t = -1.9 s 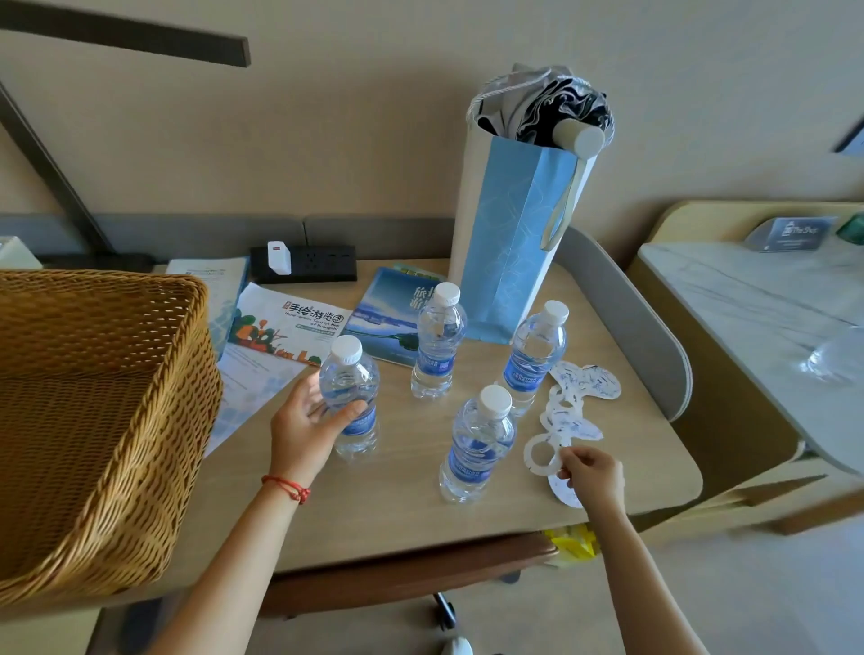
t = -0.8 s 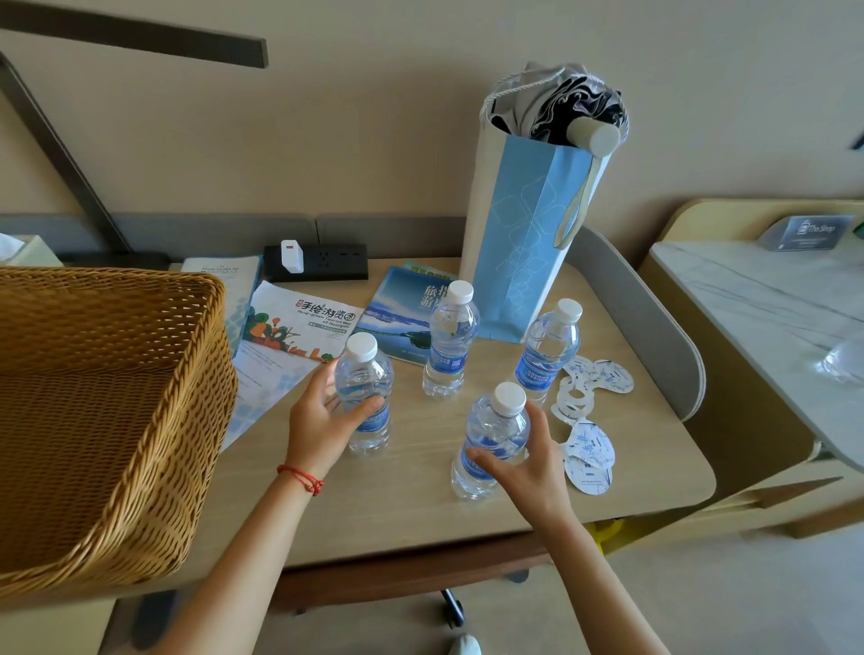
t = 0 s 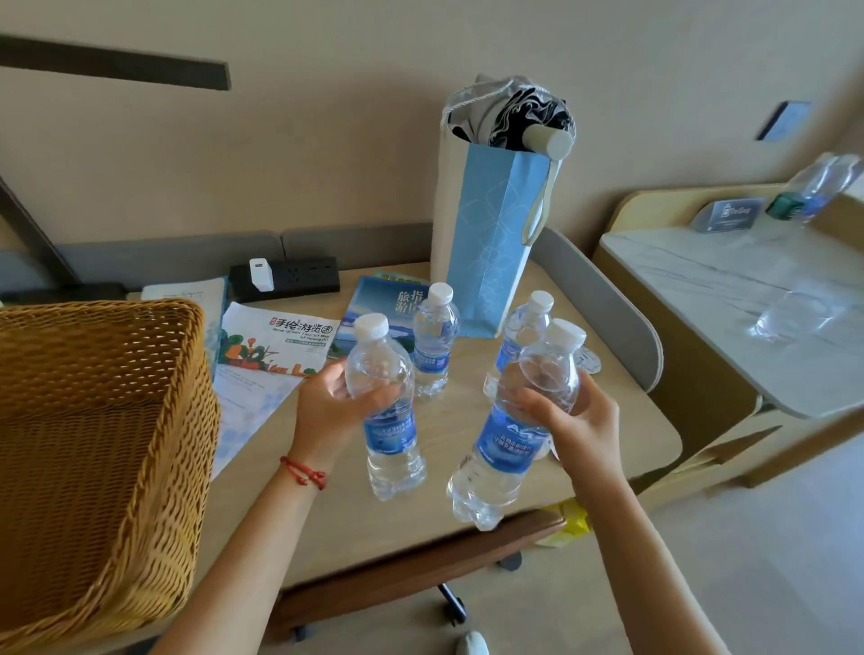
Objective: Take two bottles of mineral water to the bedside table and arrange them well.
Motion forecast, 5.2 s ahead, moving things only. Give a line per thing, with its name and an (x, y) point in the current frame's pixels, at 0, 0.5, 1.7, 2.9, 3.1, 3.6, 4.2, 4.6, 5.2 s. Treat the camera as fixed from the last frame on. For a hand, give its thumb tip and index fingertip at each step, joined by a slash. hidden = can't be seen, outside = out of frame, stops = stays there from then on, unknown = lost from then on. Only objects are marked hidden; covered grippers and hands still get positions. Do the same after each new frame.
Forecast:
clear water bottle with blue label: (386, 409) (568, 476) outside outside outside outside outside outside outside
clear water bottle with blue label: (518, 425) (729, 547) outside outside outside outside outside outside outside
left hand: (402, 383)/(386, 366) (593, 434)/(589, 424) outside outside outside outside outside outside outside
right hand: (512, 397)/(525, 365) (794, 509)/(753, 450) outside outside outside outside outside outside outside

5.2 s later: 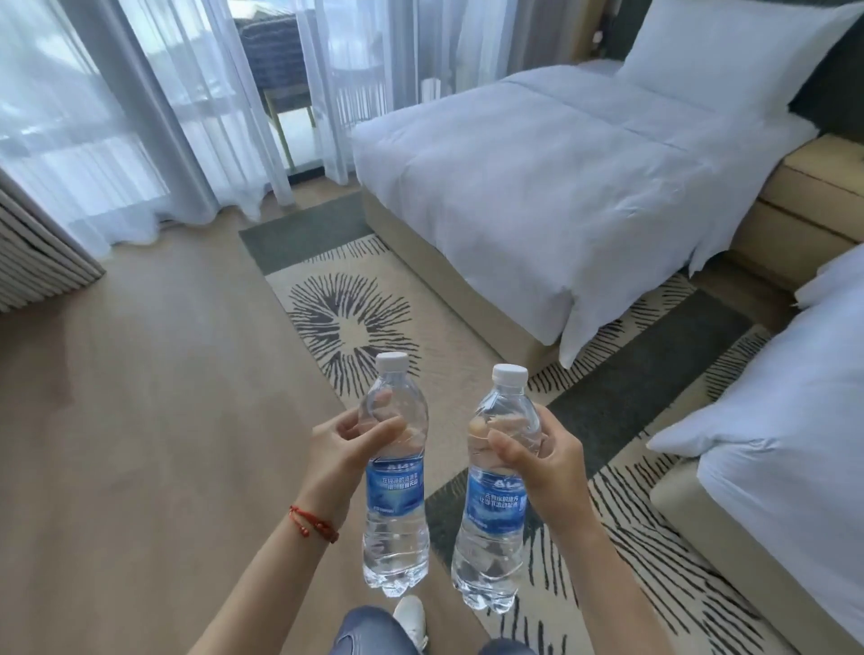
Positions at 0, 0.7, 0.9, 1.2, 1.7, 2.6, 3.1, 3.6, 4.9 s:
clear water bottle with blue label: (394, 475) (508, 345) (564, 315) (647, 285) (711, 232) (852, 139) outside outside outside
clear water bottle with blue label: (497, 489) (595, 377) (650, 354) (735, 328) (791, 262) outside outside outside outside
left hand: (405, 429)/(398, 407) (529, 304)/(523, 307) (595, 280)/(584, 281) (684, 251)/(670, 257) (744, 193)/(725, 216) outside outside outside outside
right hand: (488, 445)/(493, 414) (611, 326)/(610, 330) (674, 304)/(666, 313) (767, 278)/(758, 290) (827, 218)/(819, 233) outside outside outside outside

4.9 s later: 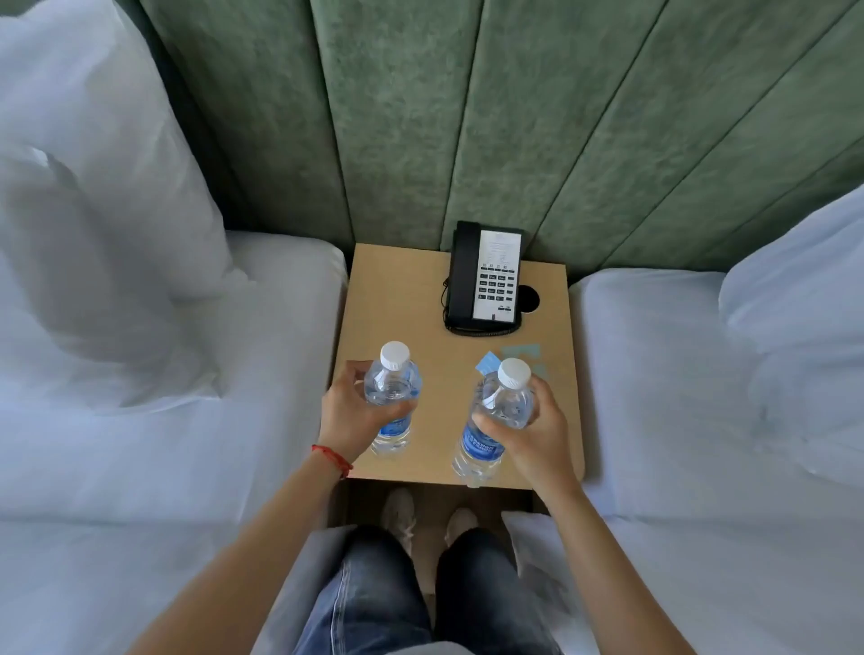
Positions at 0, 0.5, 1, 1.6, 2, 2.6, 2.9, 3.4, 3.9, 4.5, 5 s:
clear water bottle with blue label: (391, 401) (393, 352) (393, 345) (381, 364) (381, 369) (385, 373) (385, 373) (385, 373) (385, 373) hidden hidden
clear water bottle with blue label: (493, 421) (477, 361) (468, 361) (475, 381) (475, 382) (476, 384) (476, 384) (476, 384) (476, 384) hidden hidden
left hand: (415, 401)/(380, 367) (410, 362)/(384, 329) (409, 362)/(387, 327) (392, 386)/(376, 346) (391, 389)/(373, 351) (387, 397)/(361, 374) (398, 431)/(371, 412) (381, 617)/(333, 610) outside unknown
right hand: (473, 415)/(503, 377) (455, 369)/(482, 331) (448, 375)/(470, 336) (454, 392)/(481, 356) (455, 393)/(481, 356) (481, 399)/(499, 363) (491, 407)/(492, 372) (428, 506)/(403, 464) outside outside unknown

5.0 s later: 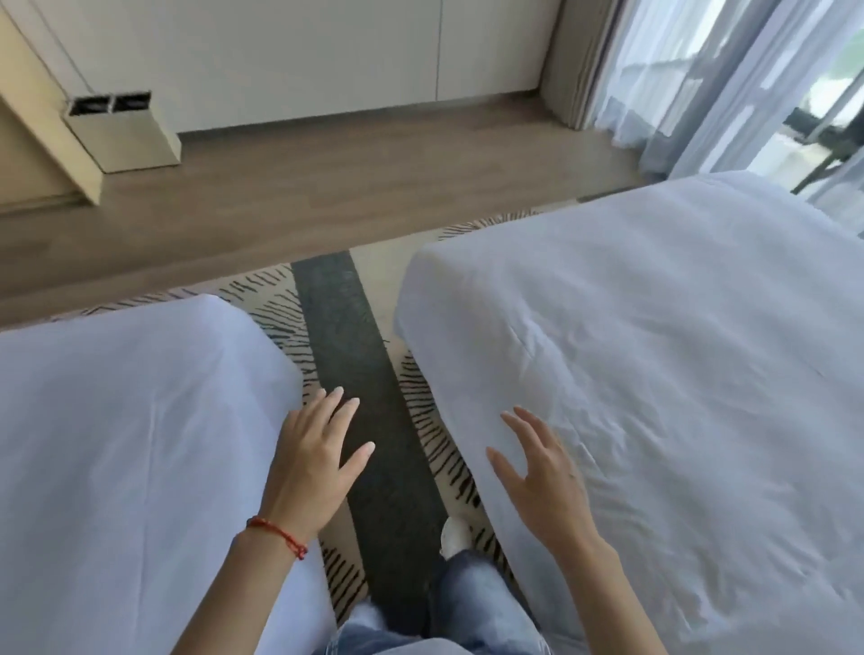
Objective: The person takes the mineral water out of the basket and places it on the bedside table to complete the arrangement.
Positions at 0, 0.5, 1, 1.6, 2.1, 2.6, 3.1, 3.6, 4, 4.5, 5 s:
left hand: (365, 454)/(353, 410) (339, 267)/(315, 249) (308, 158)/(296, 182) (214, 66)/(207, 95) (159, 31)/(149, 56) (104, 34)/(88, 51) outside outside outside outside outside
right hand: (486, 445)/(497, 404) (428, 248)/(430, 228) (375, 167)/(377, 153) (274, 94)/(276, 84) (200, 31)/(197, 24) (140, 28)/(135, 25) (18, 21)/(7, 18) outside outside outside outside

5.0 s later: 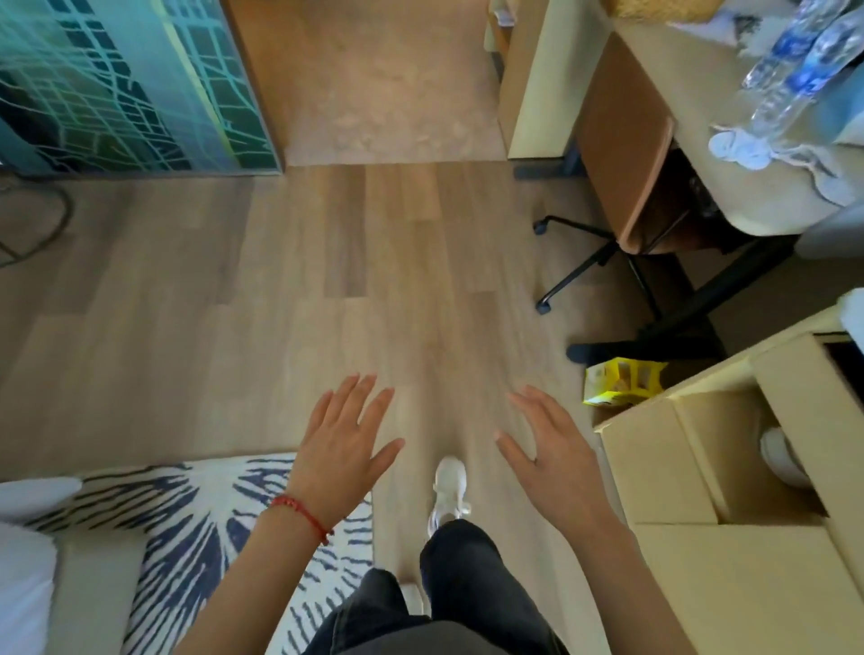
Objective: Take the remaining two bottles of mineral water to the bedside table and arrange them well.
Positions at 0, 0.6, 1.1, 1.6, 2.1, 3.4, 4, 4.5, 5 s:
clear water bottle with blue label: (794, 43) (794, 43) (794, 43) (794, 43) (794, 43) (797, 44) (793, 30) (777, 32) (716, 77)
clear water bottle with blue label: (814, 74) (814, 74) (814, 74) (814, 74) (814, 74) (819, 73) (811, 53) (770, 54) (676, 96)
left hand: (405, 436)/(383, 398) (434, 193)/(423, 166) (457, 81)/(458, 63) (545, 27)/(545, 31) (648, 43)/(664, 28) (806, 22)/(828, 16) (808, 9)/(825, 0) outside/(817, 6) (751, 31)/(760, 54)
right hand: (498, 427)/(509, 387) (501, 175)/(506, 158) (519, 84)/(532, 82) (584, 61)/(603, 61) (698, 59)/(723, 61) (813, 42)/outside (818, 23)/(853, 20) (799, 12)/(829, 21) (708, 49)/(729, 61)

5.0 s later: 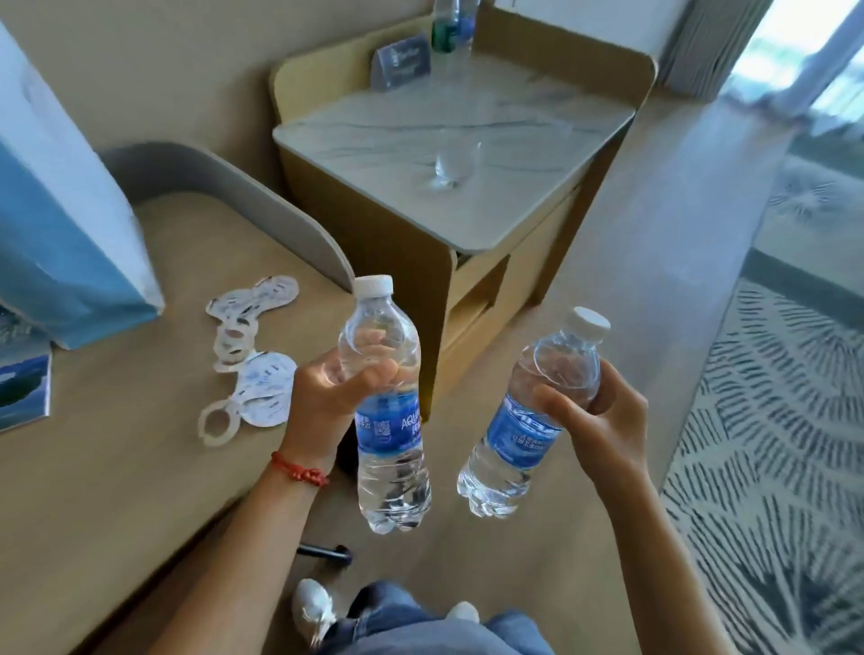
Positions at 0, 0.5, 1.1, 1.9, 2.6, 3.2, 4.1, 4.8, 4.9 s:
clear water bottle with blue label: (386, 406) (621, 404) (709, 298) (810, 201) (837, 145) outside outside outside outside
clear water bottle with blue label: (531, 416) (787, 472) (840, 348) outside outside outside outside outside outside
left hand: (390, 370)/(391, 351) (727, 378)/(687, 352) (790, 240)/(766, 242) outside/(858, 154) outside outside outside outside outside
right hand: (531, 391)/(546, 353) (854, 442)/outside outside outside outside outside outside outside outside

